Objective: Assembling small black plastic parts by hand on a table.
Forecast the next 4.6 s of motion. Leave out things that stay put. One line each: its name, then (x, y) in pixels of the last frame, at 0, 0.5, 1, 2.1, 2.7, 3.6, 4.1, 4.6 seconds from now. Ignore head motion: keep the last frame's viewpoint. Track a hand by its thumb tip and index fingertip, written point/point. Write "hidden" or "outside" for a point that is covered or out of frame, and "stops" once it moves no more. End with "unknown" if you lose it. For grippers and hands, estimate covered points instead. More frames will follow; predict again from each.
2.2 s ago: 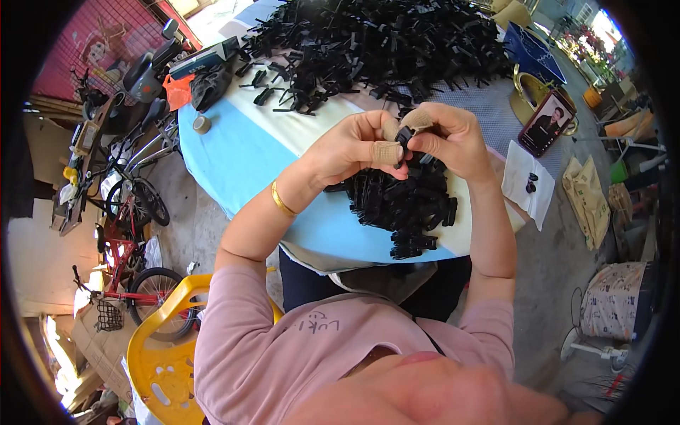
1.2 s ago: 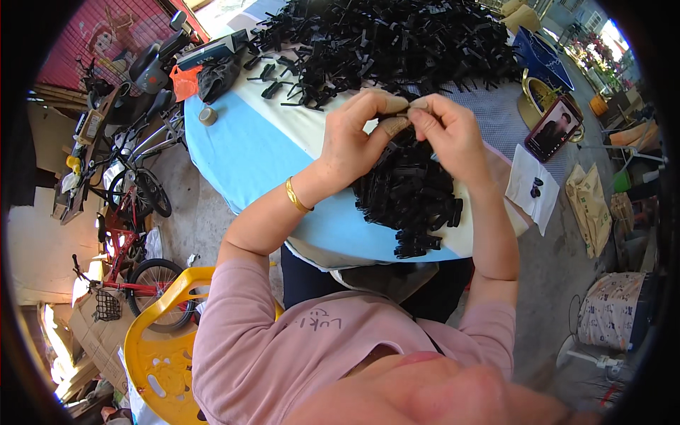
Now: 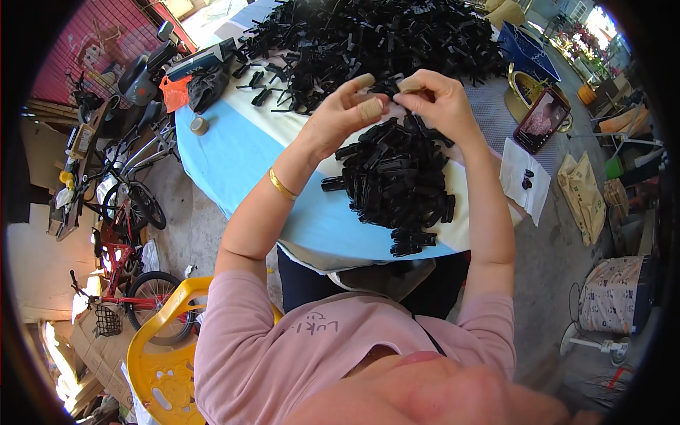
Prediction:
thin metal pick tool: (399, 96) (390, 99) (385, 107) (412, 133) (394, 111) (403, 98) (413, 98) (390, 115)
small black plastic clip: (387, 90) (370, 96) (371, 106) hidden hidden hidden hidden hidden
small black plastic clip: hidden hidden hidden (392, 147) (383, 106) hidden hidden hidden
small black plastic clip: hidden hidden hidden hidden hidden (387, 95) (402, 93) (372, 118)
left hand: (378, 102)/(375, 81) (383, 111)/(375, 81) (380, 119)/(378, 96) (385, 162)/(386, 137) (388, 119)/(381, 100) (408, 164)/(415, 146) (368, 94)/(369, 81) (373, 126)/(388, 103)
right hand: (403, 99)/(404, 93) (400, 95)/(388, 90) (387, 111)/(379, 108) (402, 152)/(399, 136) (399, 112)/(395, 111) (405, 104)/(407, 97) (419, 107)/(414, 92) (399, 121)/(389, 103)

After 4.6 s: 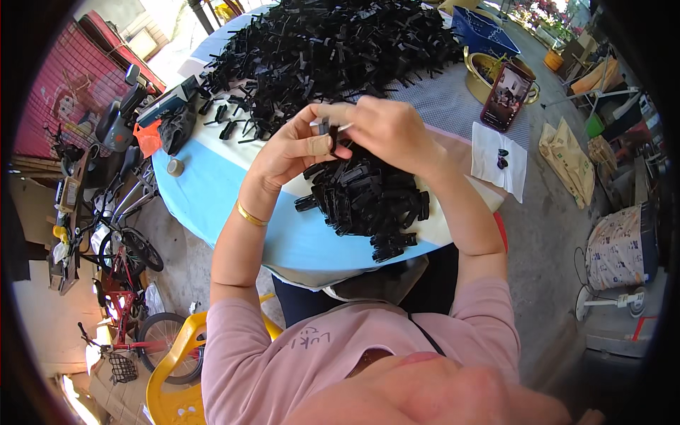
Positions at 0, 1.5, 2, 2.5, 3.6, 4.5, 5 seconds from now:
thin metal pick tool: (344, 127) (340, 125) (361, 108) (357, 125) (400, 78) (354, 113) (347, 134)
small black plastic clip: hidden hidden (350, 126) (342, 139) hidden hidden hidden
small black plastic clip: hidden hidden hidden hidden hidden (339, 107) (329, 139)
left hand: (328, 142)/(341, 116) (342, 135)/(330, 114) (346, 148)/(324, 94) (347, 151)/(342, 147) (354, 144)/(348, 119) (339, 136)/(329, 94) (346, 159)/(343, 118)
right hand: (354, 131)/(340, 116) (343, 122)/(340, 128) (362, 118)/(365, 108) (353, 135)/(350, 123) (392, 81)/(394, 76) (360, 112)/(362, 102) (344, 141)/(344, 129)

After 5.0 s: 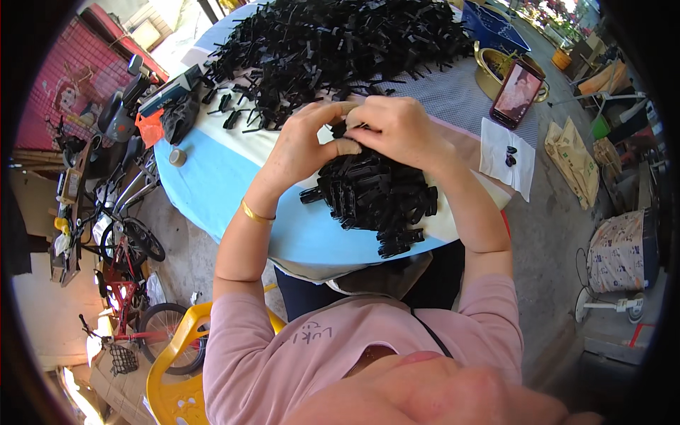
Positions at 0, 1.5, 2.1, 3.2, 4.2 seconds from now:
thin metal pick tool: (357, 125) (354, 113) (368, 109) (357, 112) hidden
small black plastic clip: (339, 130) (344, 115) hidden hidden hidden
small black plastic clip: hidden hidden (343, 116) (343, 112) (321, 109)
left hand: (356, 151)/(354, 109) (342, 121)/(337, 110) (332, 111)/(343, 91) (354, 126)/(347, 98) (326, 114)/(332, 90)
right hand: (355, 132)/(354, 120) (353, 114)/(350, 121) (358, 118)/(362, 107) (359, 113)/(351, 114) (389, 82)/(385, 78)

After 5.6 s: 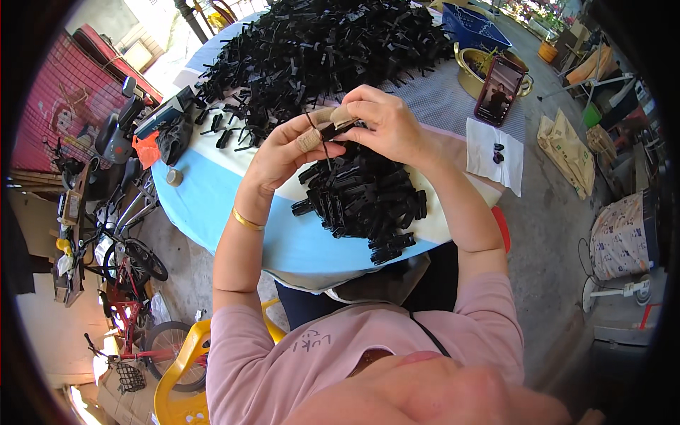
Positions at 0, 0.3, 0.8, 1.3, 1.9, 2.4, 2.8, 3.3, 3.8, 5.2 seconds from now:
thin metal pick tool: (346, 124) (354, 106) (348, 112) (333, 124) (334, 119) (364, 109) (355, 127) (339, 123) (337, 128) (340, 131)
small black plastic clip: (331, 132) (331, 123) (325, 128) (317, 123) hidden hidden hidden hidden hidden hidden
small black plastic clip: hidden hidden hidden hidden (320, 130) (345, 131) (340, 149) (326, 122) (324, 130) hidden
left hand: (317, 127)/(334, 114) (308, 127)/(325, 117) (325, 141)/(333, 107) (331, 133)/(322, 115) (334, 139)/(309, 103) (333, 163)/(335, 128) (335, 169)/(337, 150) (335, 139)/(319, 122) (333, 142)/(324, 122) (328, 138)/(320, 93)
right hand: (345, 133)/(339, 113) (345, 120)/(342, 102) (346, 117)/(345, 111) (338, 126)/(329, 125) (328, 134)/(335, 118) (351, 122)/(346, 109) (345, 142)/(338, 128) (347, 122)/(344, 122) (339, 131)/(338, 134) (349, 132)/(347, 126)

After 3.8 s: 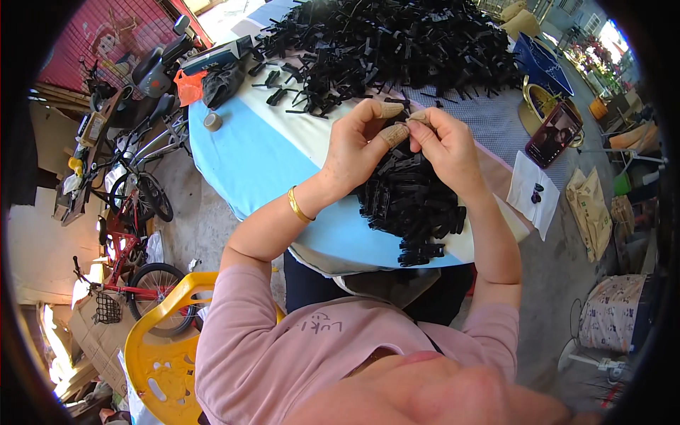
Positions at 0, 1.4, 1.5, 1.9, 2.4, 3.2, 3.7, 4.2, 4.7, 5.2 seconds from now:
thin metal pick tool: (409, 121) (407, 125) (403, 132) (413, 110) (406, 122) (417, 117) (429, 130) (412, 120) (412, 126) (423, 98)
small black plastic clip: hidden (402, 102) (394, 111) (388, 105) (393, 119) hidden hidden hidden hidden hidden
small black plastic clip: hidden hidden hidden hidden hidden (398, 134) (412, 142) (400, 114) (399, 127) hidden
left hand: (401, 134)/(398, 111) (401, 129)/(399, 81) (397, 129)/(403, 84) (399, 121)/(395, 90) (401, 135)/(399, 110) (403, 139)/(403, 90) (407, 154)/(406, 142) (403, 132)/(399, 108) (400, 136)/(401, 119) (426, 194)/(439, 162)
right hand: (412, 125)/(408, 128) (416, 129)/(415, 122) (405, 139)/(404, 129) (423, 115)/(412, 110) (407, 125)/(399, 126) (409, 124)/(419, 113) (420, 142)/(418, 128) (416, 122)/(415, 124) (410, 131)/(409, 136) (424, 104)/(421, 94)

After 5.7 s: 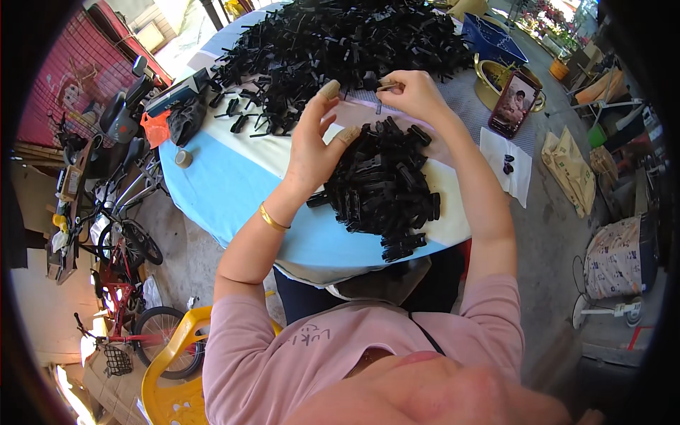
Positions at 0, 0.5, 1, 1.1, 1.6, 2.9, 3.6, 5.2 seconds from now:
thin metal pick tool: (387, 87) (366, 117) (358, 111) (357, 114) (354, 113) (360, 125) (429, 61) (369, 123)
left hand: (360, 132)/(341, 88) (363, 147)/(346, 83) (352, 126)/(337, 99) (353, 127)/(341, 105) (344, 121)/(335, 98) (356, 135)/(351, 109) (395, 189)/(395, 138) (363, 137)/(356, 114)
right hand: (383, 99)/(385, 89) (355, 128)/(351, 117) (362, 117)/(357, 119) (362, 118)/(358, 122) (358, 119)/(359, 121) (363, 125)/(356, 131) (415, 62)/(428, 56) (376, 122)/(373, 120)

